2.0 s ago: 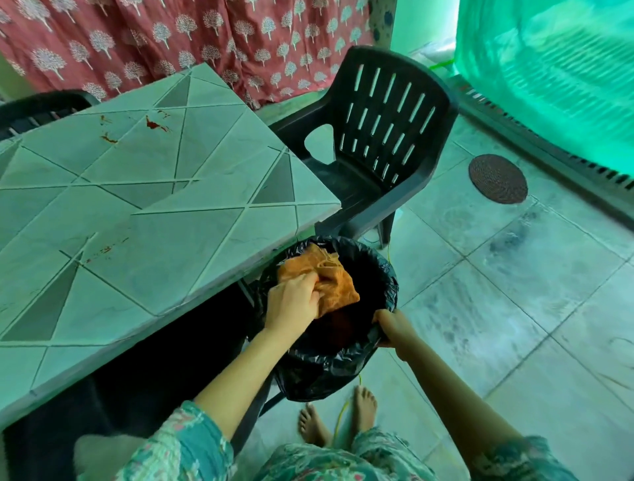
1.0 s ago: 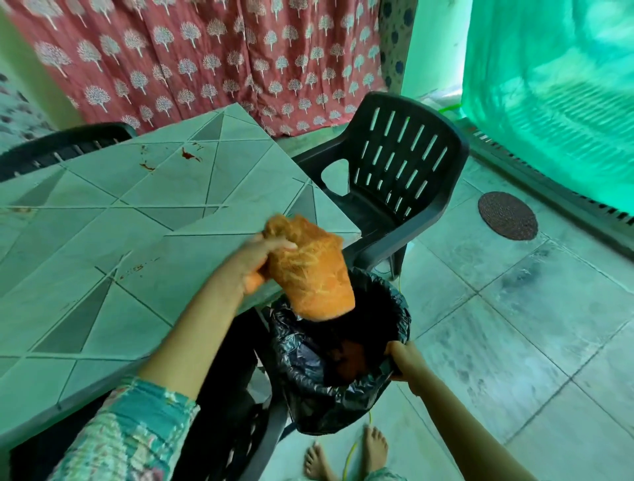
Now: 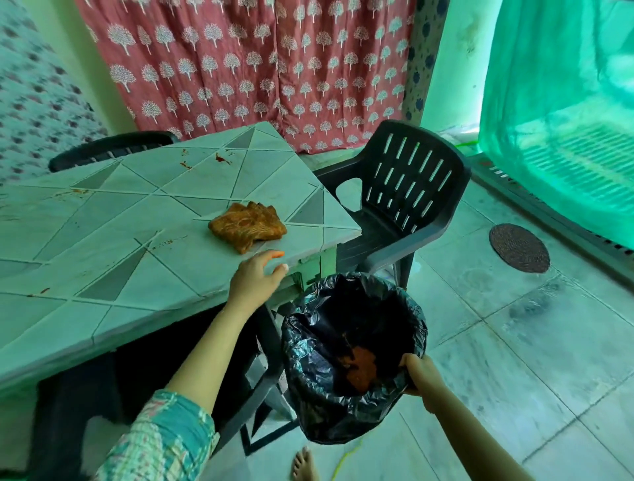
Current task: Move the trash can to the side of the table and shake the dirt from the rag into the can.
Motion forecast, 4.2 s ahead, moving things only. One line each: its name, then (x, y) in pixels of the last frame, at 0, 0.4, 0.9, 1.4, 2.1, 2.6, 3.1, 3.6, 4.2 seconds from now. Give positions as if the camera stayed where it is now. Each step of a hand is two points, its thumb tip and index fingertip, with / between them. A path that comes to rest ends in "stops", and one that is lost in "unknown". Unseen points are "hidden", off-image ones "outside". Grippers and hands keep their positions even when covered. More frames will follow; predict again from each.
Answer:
trash can with black bag: (354, 354) outside outside hidden hidden hidden outside outside outside
left hand: (285, 264)/(284, 253) (330, 421)/(308, 402) outside unknown
right hand: (401, 366)/(403, 367) (468, 462)/(469, 459) outside outside outside outside outside outside outside

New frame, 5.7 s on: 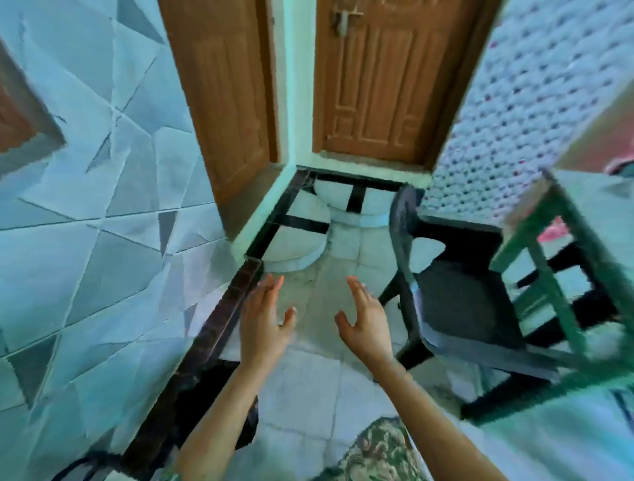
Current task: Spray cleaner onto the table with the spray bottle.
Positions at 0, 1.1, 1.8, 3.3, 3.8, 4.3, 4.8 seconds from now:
green spray bottle with pink nozzle: outside outside outside outside (619, 224) (567, 226) (572, 257)
left hand: (291, 307)/(282, 282) outside outside outside outside (628, 179)/outside outside
right hand: (339, 311)/(350, 277) outside outside outside outside outside outside

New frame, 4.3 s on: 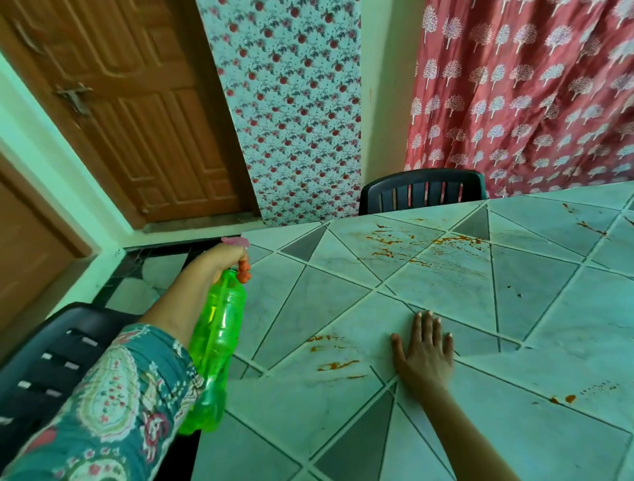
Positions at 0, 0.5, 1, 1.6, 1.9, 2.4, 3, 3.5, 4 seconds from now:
green spray bottle with pink nozzle: (216, 332) (215, 390) (374, 353) (426, 372) (382, 424) outside outside outside outside
left hand: (239, 266)/(246, 266) (248, 322)/(263, 292) (409, 293)/(419, 289) (476, 330)/(479, 319) (425, 350)/(441, 350) (278, 392)/(293, 357) (246, 472)/(261, 425) (459, 411)/(477, 418) (576, 446)/(593, 440)
right hand: (396, 330)/(425, 309) (417, 358)/(430, 325) (569, 402)/(567, 363) (555, 398)/(559, 362) (547, 405)/(563, 368) (433, 448)/(454, 398) outside/(471, 428) outside outside

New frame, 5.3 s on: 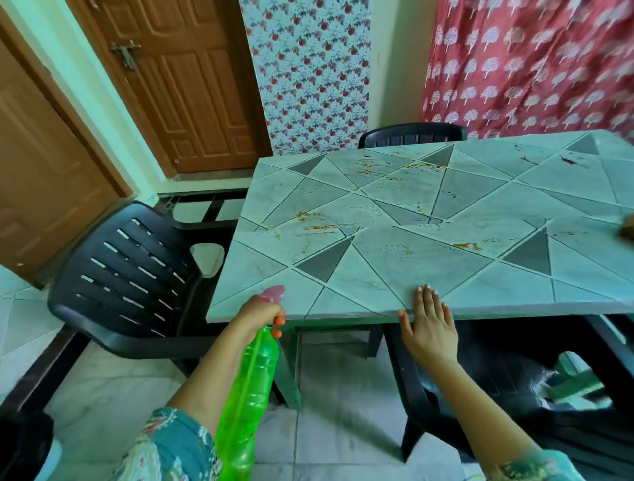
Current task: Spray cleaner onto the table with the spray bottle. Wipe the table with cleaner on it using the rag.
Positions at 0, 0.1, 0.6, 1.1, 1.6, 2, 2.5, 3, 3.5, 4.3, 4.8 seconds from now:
orange rag: (627, 229) (627, 229) (627, 229) (627, 229) (627, 229) (627, 229) (627, 229) (627, 229) (627, 229) outside outside
green spray bottle with pink nozzle: (250, 387) (274, 380) (400, 365) (294, 406) (225, 403) (346, 270) (539, 167) (547, 161) (540, 161) stops
left hand: (280, 319)/(286, 293) (308, 315)/(315, 287) (455, 312)/(465, 295) (333, 333)/(339, 305) (249, 326)/(252, 303) (394, 208)/(405, 189) (585, 113)/(596, 101) (601, 112)/(590, 85) (590, 123)/(576, 109) outside outside
right hand: (403, 310)/(422, 286) (425, 311)/(443, 288) (501, 317)/(513, 302) (445, 321)/(466, 300) (436, 319)/(460, 296) (512, 284)/(539, 268) (610, 252)/(631, 247) (607, 255)/outside (611, 254)/outside (627, 276)/outside (629, 271)/outside

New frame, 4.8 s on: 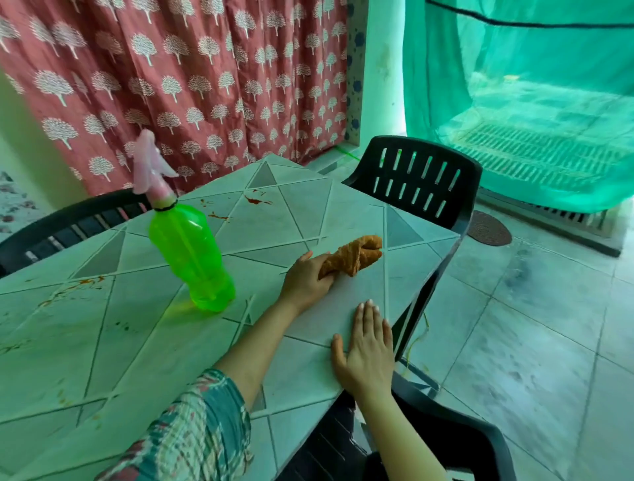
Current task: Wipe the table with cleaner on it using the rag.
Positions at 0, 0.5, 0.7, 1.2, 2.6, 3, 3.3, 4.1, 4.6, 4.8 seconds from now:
orange rag: (351, 257) outside outside outside outside outside outside outside outside outside
left hand: (340, 272)/(336, 257) outside outside outside outside outside outside outside outside outside
right hand: (336, 334)/(364, 309) (155, 419)/(203, 351) (13, 462)/(55, 394) outside outside outside outside outside outside outside

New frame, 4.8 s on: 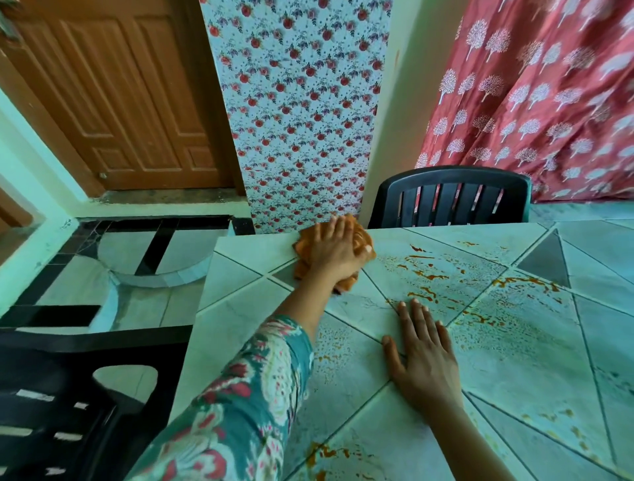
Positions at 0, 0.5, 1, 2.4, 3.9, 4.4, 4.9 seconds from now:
orange rag: (333, 253) (321, 249) (242, 306) (236, 372) (321, 304) (372, 344) (437, 314)
left hand: (369, 246)/(347, 219) (359, 242)/(346, 217) (277, 284)/(254, 257) (276, 360)/(259, 313) (356, 289)/(330, 259) (414, 333)/(375, 289) (493, 317)/(459, 275)
right hand: (386, 336)/(402, 298) (386, 335)/(402, 303) (389, 336)/(404, 298) (389, 338)/(404, 299) (508, 349)/(515, 313) (533, 347)/(534, 308) (546, 337)/(552, 304)

